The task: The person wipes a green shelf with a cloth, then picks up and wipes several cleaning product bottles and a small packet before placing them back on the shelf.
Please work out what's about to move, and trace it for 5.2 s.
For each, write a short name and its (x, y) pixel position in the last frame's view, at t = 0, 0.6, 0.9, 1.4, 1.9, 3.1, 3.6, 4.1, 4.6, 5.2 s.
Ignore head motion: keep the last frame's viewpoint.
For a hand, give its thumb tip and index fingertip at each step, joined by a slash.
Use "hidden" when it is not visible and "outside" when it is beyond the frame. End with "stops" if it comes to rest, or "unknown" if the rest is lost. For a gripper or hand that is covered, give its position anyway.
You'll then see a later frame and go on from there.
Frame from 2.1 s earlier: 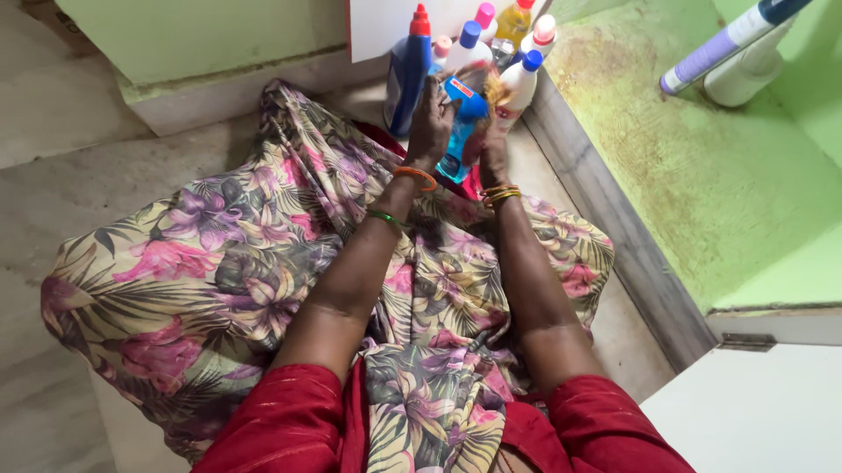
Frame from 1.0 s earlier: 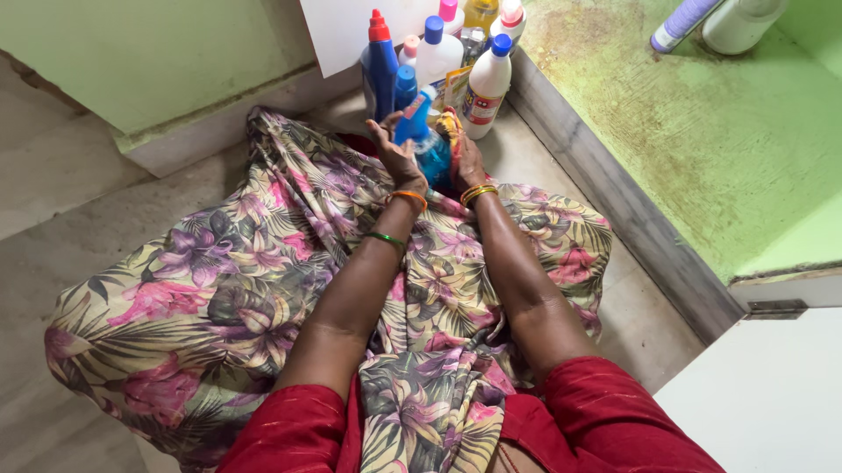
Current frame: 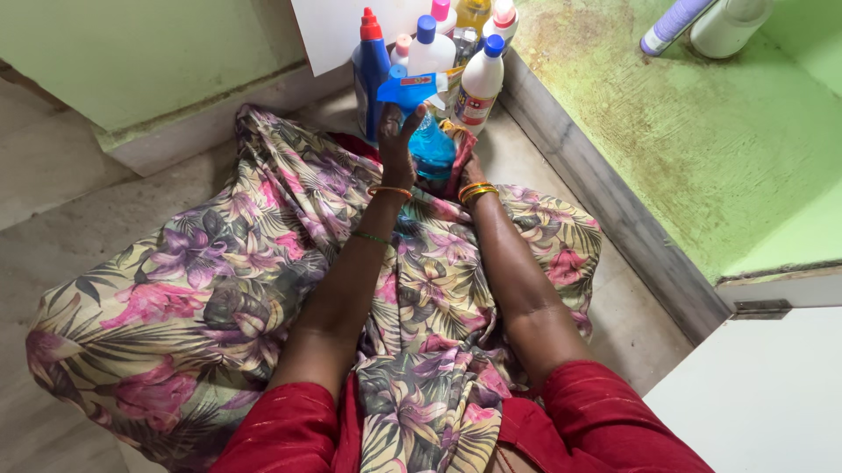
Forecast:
blue spray bottle: (424, 134) (420, 144) (420, 143) (422, 148) (433, 138) (530, 112) (742, 82) (731, 85) (730, 69) (740, 52)
red and yellow patterned cloth: (458, 147) (438, 156) (437, 157) (448, 133) (449, 169) (473, 163) stops
left hand: (423, 111)/(402, 86) (427, 127)/(413, 100) (425, 134)/(424, 104) (423, 175)/(427, 125) (443, 154)/(422, 100) (510, 132)/(515, 85) (715, 94)/(744, 46) (668, 118)/(690, 79) (676, 109)/(684, 59) (671, 78)/(671, 40)
right hand: (451, 135)/(435, 148) (437, 130)/(426, 129) (431, 133)/(421, 136) (456, 122)/(445, 139) (447, 127)/(439, 140) (529, 137)/(565, 91) (745, 94)/(782, 65) (694, 123)/(734, 114) (695, 98)/(744, 90) (720, 68)/(768, 61)

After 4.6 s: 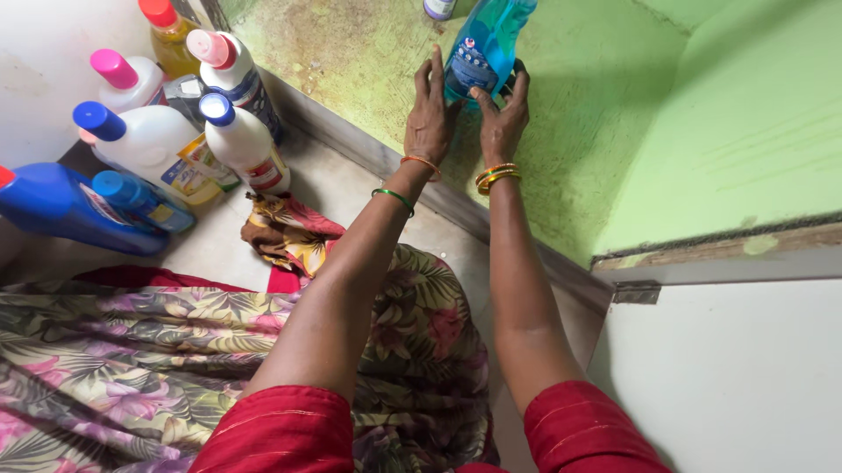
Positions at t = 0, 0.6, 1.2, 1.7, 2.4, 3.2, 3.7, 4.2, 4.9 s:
blue spray bottle: (487, 46) (498, 1) outside outside outside outside outside outside outside
left hand: (461, 103)/(437, 50) (450, 52)/(428, 13) (442, 13)/outside (448, 11)/outside (449, 53)/(437, 20) (452, 51)/(439, 26) (451, 52)/(439, 25) (447, 51)/(431, 18) (422, 65)/(416, 18)
right hand: (472, 86)/(515, 58) (490, 28)/(532, 2) (494, 1)/outside (494, 1)/outside outside outside outside (472, 19)/outside (424, 64)/(434, 18)

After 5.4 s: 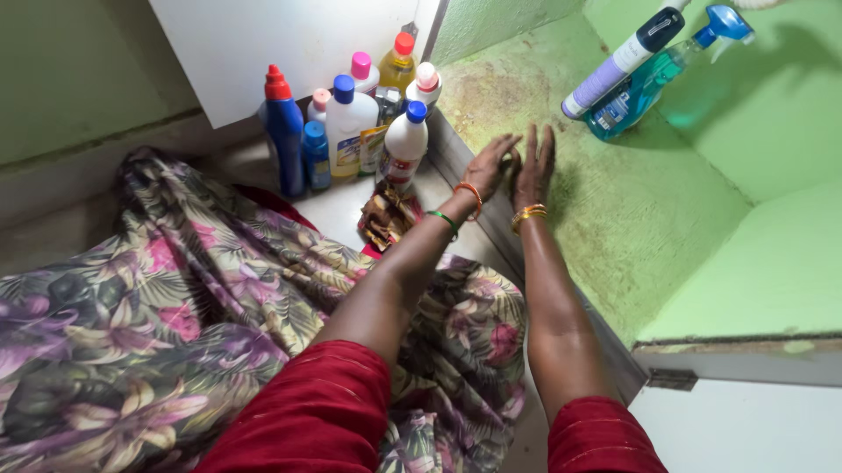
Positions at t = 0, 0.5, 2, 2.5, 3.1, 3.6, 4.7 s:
red and yellow patterned cloth: (388, 218) (388, 218) (387, 233) (317, 176) (375, 213) (369, 169) (377, 182)
white bottle with blue cap and red-orange label: (404, 148) hidden (363, 184) (349, 169) (364, 181) (358, 184) (363, 193)
left hand: (511, 159)/(519, 135) (410, 120)/(413, 90) (367, 197)/(341, 160) (359, 189)/(349, 176) (357, 193)/(339, 164) (340, 193)/(333, 171) (355, 193)/(341, 178)
right hand: (514, 149)/(533, 121) (412, 115)/(417, 86) (392, 217)/(391, 209) (336, 187)/(332, 161) (374, 182)/(369, 177) (374, 170)/(367, 155) (380, 185)/(372, 178)

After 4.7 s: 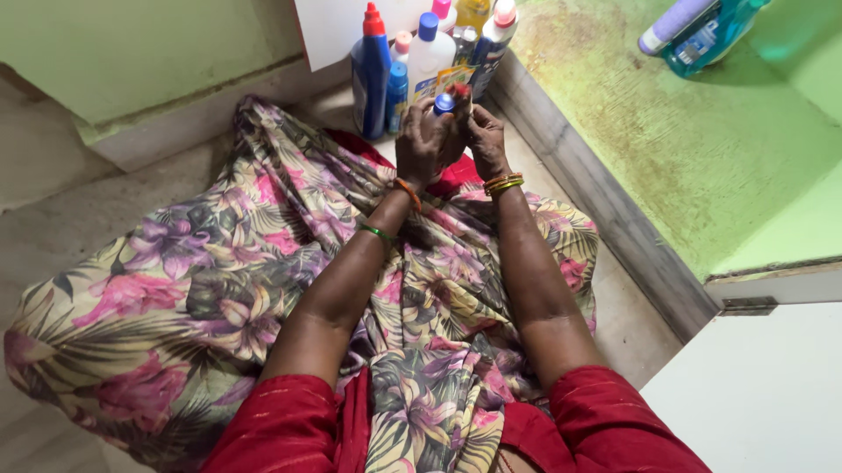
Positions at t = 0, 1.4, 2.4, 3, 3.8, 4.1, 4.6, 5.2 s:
red and yellow patterned cloth: (460, 112) (456, 149) (451, 119) (441, 142) (438, 157) (473, 170) stops
white bottle with blue cap and red-orange label: (441, 129) (438, 137) (431, 133) (422, 129) (413, 139) (415, 145) (458, 141) (707, 79)
left hand: (445, 117)/(431, 102) (440, 114)/(442, 94) (451, 121)/(424, 94) (441, 118)/(410, 98) (417, 117)/(414, 90) (414, 112)/(415, 88) (452, 101)/(459, 72) (735, 31)/outside
right hand: (464, 113)/(455, 108) (463, 118)/(452, 128) (456, 121)/(446, 117) (406, 159)/(406, 132) (452, 127)/(458, 111) (424, 118)/(429, 92) (465, 107)/(471, 80) (755, 40)/(780, 5)

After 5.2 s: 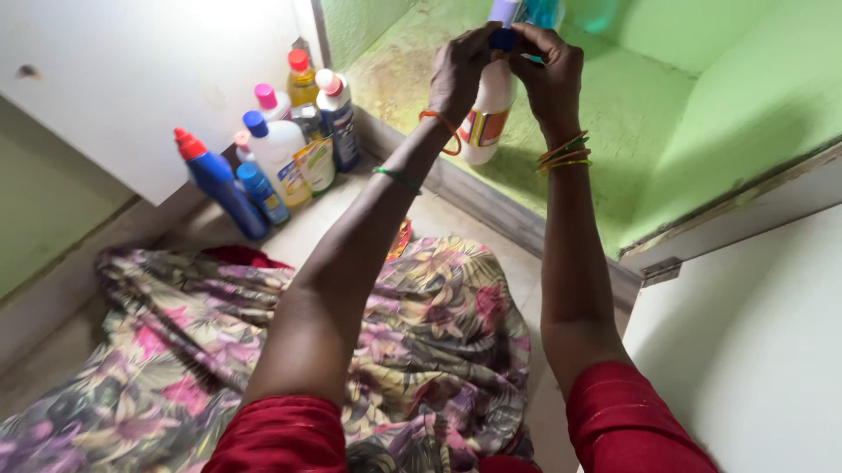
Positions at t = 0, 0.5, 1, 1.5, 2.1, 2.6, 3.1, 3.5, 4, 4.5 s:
white bottle with blue cap and red-orange label: (489, 105) (519, 76) (508, 82) (522, 61) (532, 47) (529, 49) (534, 44) (528, 37) (516, 30) (516, 30)
white bottle with dark label and pale pink cap: (338, 121) (338, 121) (338, 121) (338, 121) (338, 121) (338, 121) (338, 121) (338, 121) (338, 121) (335, 104)
left hand: (496, 55)/(495, 24) (519, 68)/(518, 16) (477, 133)/(474, 103) (494, 122)/(484, 90) (501, 108)/(498, 74) (503, 111)/(501, 75) (507, 114)/(501, 76) (491, 110)/(480, 81) (463, 134)/(451, 96) (313, 89)/(300, 58)
right hand: (512, 59)/(514, 25) (528, 67)/(544, 38) (484, 135)/(516, 114) (497, 104)/(527, 86) (507, 86)/(537, 68) (507, 81)/(539, 65) (506, 78)/(543, 60) (501, 77)/(538, 59) (487, 95)/(523, 75) (373, 153)/(388, 124)

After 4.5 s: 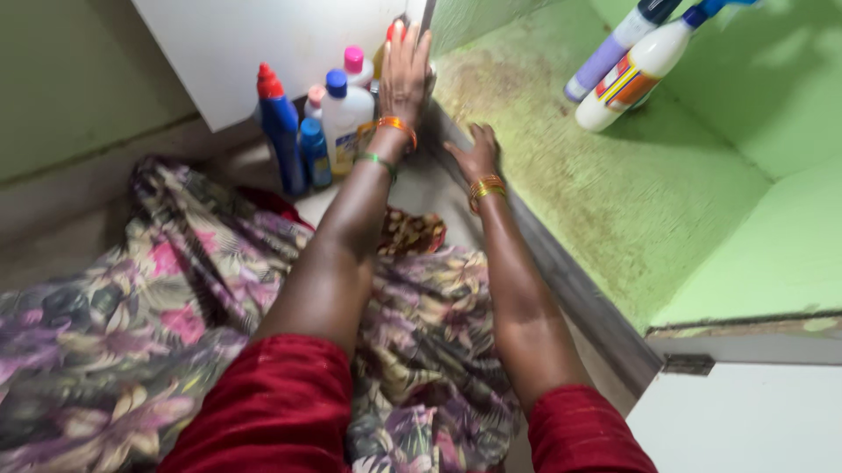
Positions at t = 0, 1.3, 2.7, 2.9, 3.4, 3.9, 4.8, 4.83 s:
red and yellow patterned cloth: (410, 233) (393, 179) (359, 148) (373, 155) (352, 150) (366, 184) (374, 196) (373, 202)
white bottle with dark label and pale pink cap: (425, 85) (371, 185) (385, 165) (390, 167) (380, 173) (364, 183) (371, 192) (369, 193)
left hand: (423, 66)/(425, 33) (359, 187)/(359, 157) (366, 198)/(364, 163) (382, 198)/(358, 162) (375, 184)/(348, 153) (373, 182)/(334, 152) (351, 184)/(347, 155) (351, 183)/(348, 155)
right hand: (447, 144)/(470, 123) (421, 165)/(419, 148) (368, 151)/(373, 141) (390, 149)/(389, 140) (381, 164)/(375, 146) (382, 171)/(375, 165) (389, 161)/(370, 157) (387, 163)/(370, 159)

